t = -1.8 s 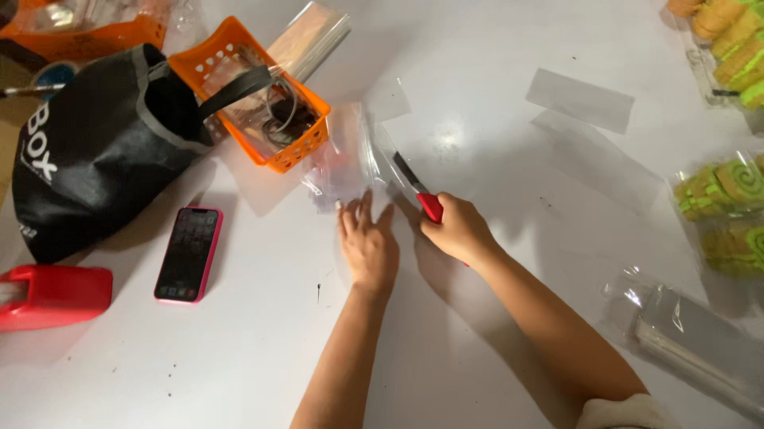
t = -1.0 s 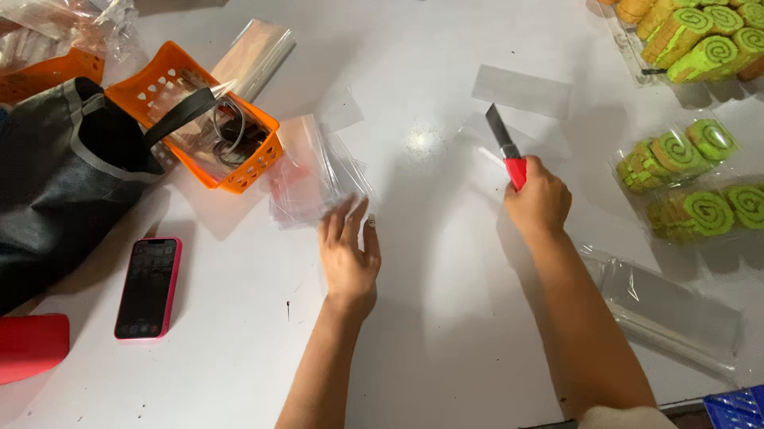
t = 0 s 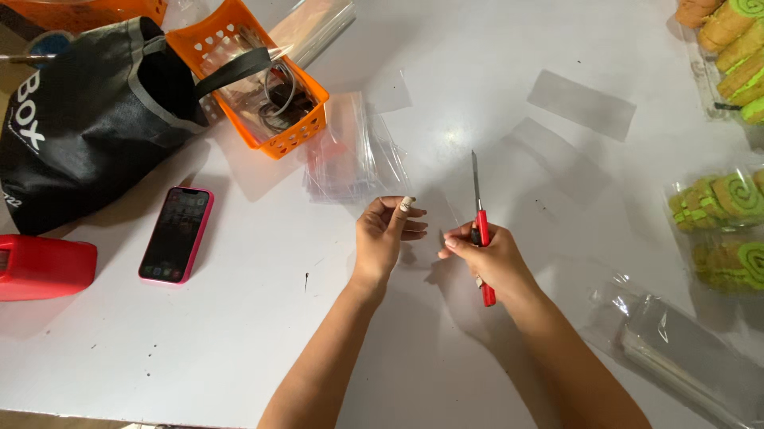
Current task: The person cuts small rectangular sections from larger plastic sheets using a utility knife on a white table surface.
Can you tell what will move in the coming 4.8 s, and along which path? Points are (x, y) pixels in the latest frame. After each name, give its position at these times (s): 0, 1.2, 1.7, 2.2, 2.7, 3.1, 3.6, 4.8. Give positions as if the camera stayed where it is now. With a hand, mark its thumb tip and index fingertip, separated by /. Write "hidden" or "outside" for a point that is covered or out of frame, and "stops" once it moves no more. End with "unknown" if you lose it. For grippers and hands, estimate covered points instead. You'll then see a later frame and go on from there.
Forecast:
red utility knife: (482, 229) (535, 213) (574, 191) (577, 194) (487, 227) (582, 114) (537, 169) (522, 227)
clear rectangular plastic sheet: (581, 105) (581, 105) (581, 105) (581, 105) (581, 105) (572, 102) (516, 160) (455, 257)
clear rectangular plastic sheet: (555, 161) (555, 161) (550, 155) (557, 190) (442, 224) (392, 197) stops
clear rectangular plastic sheet: (430, 232) (469, 264) (376, 167) (385, 167) stops
left hand: (407, 202)/(411, 202) (447, 293)/(447, 289) (357, 197)/(344, 178) (381, 198)/(370, 175) (425, 225)/(423, 223) (350, 207)/(335, 183) (341, 193)/(305, 181) (440, 254)/(440, 260)
right hand: (447, 244)/(448, 238) (494, 217)/(498, 221) (553, 193)/(579, 174) (542, 200)/(552, 197) (457, 226)/(446, 233) (557, 130)/(579, 117) (530, 178)/(541, 180) (485, 228)/(481, 230)

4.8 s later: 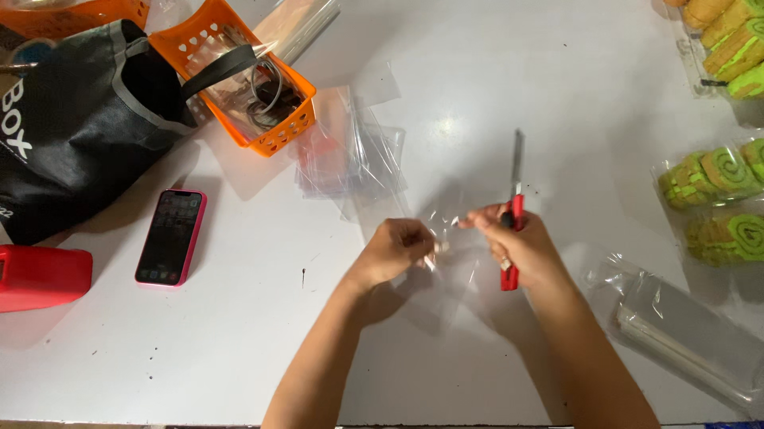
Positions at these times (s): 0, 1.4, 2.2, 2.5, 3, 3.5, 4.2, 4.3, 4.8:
red utility knife: (514, 212) (502, 230) (486, 239) (485, 257) (489, 265) (494, 261) (521, 265) (517, 272) (511, 259)
clear rectangular plastic sheet: (449, 244) (391, 199) (383, 191) (416, 217) (437, 194) stops
left hand: (435, 243)/(435, 249) (401, 201)/(400, 208) (428, 224)/(428, 212) (422, 233)/(378, 187) (454, 224)/(433, 189) (452, 225)/(433, 189) (455, 228)/(455, 196) (454, 227)/(455, 197) (452, 223)/(456, 197)
right hand: (477, 215)/(474, 217) (501, 234)/(504, 253) (481, 243)/(495, 247) (483, 266)/(503, 265) (485, 274)/(504, 274) (489, 262)/(506, 264) (514, 275)/(533, 275) (512, 278)/(531, 275) (504, 268)/(528, 266)

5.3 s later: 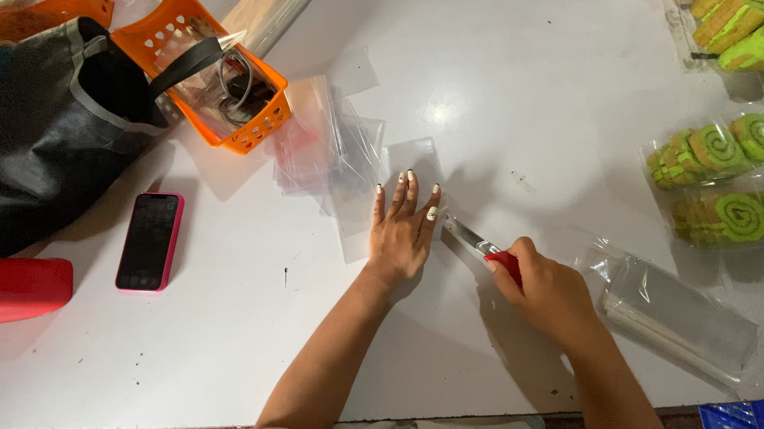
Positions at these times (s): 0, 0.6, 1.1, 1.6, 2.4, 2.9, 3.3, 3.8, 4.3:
red utility knife: (501, 260) (471, 235) (471, 225) (462, 190) (487, 219) (484, 208) (480, 213) (496, 210) (497, 218)
clear rectangular plastic sheet: (418, 185) (418, 185) (418, 185) (418, 185) (417, 187) (414, 183) (414, 180) (417, 184) (412, 166)
left hand: (435, 215)/(439, 190) (432, 222)/(425, 186) (432, 223)/(424, 185) (430, 223)/(424, 187) (436, 222)/(434, 193) (426, 223)/(438, 193) (419, 226)/(438, 196) (420, 228)/(440, 201) (424, 226)/(444, 202)
right hand: (496, 265)/(516, 265) (465, 238)/(484, 237) (463, 229)/(485, 228) (457, 197)/(478, 194) (484, 225)/(505, 227) (479, 212)/(501, 213) (472, 219)/(493, 217) (489, 213)/(509, 208) (491, 224)/(513, 223)

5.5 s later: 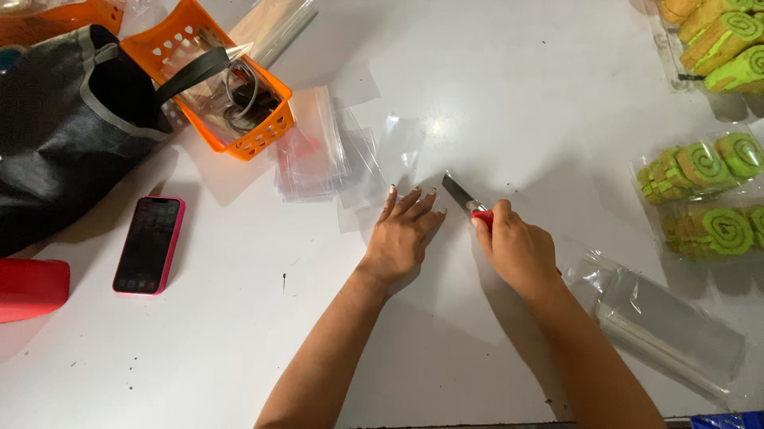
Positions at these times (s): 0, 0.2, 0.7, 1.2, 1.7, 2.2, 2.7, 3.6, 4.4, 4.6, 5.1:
red utility knife: (485, 218) (482, 214) (498, 219) (486, 229) (487, 229) (486, 229) (493, 226) (524, 220) (492, 233) (481, 225) (482, 225)
clear rectangular plastic sheet: (403, 161) (404, 161) (409, 188) (421, 126) (444, 95) stops
clear rectangular plastic sheet: (363, 188) (363, 188) (363, 188) (398, 198) (401, 192) (402, 191) (402, 194) (408, 193) stops
left hand: (424, 232)/(443, 217) (425, 233)/(442, 219) (422, 226)/(432, 220) (435, 242)/(442, 229) (440, 231)/(439, 223) (441, 233)/(424, 196) (442, 231)/(421, 193) (433, 230)/(427, 199) stops
right hand: (479, 223)/(501, 222) (476, 218)/(497, 218) (494, 221)/(514, 221) (479, 233)/(501, 230) (482, 235)/(503, 234) (478, 234)/(498, 230) (489, 232)/(506, 225) (516, 229)/(531, 222) (486, 238)/(503, 235) (474, 230)/(492, 227) (478, 228)/(495, 223)

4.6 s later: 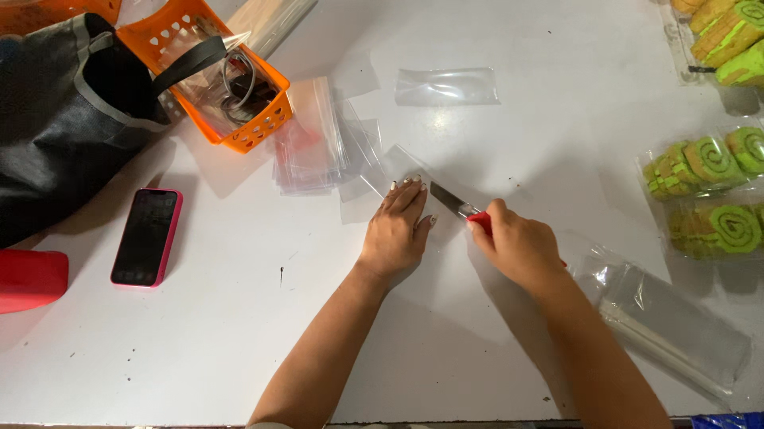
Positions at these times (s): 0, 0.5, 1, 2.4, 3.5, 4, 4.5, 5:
red utility knife: (482, 220) (483, 220) (491, 219) (467, 206) (476, 212) (480, 228) (462, 204) (449, 166)
clear rectangular plastic sheet: (414, 188) (414, 188) (414, 188) (414, 188) (416, 190) (421, 201) (422, 201) (435, 203)
left hand: (430, 220)/(425, 190) (432, 220)/(425, 190) (431, 222)/(425, 190) (433, 218)/(425, 188) (435, 224)/(430, 193) (435, 226)/(436, 204) stops
right hand: (475, 225)/(494, 223) (479, 224)/(496, 218) (489, 228)/(507, 224) (458, 214)/(477, 209) (473, 221)/(491, 217) (477, 236)/(496, 234) (458, 210)/(475, 204) (443, 172)/(466, 165)

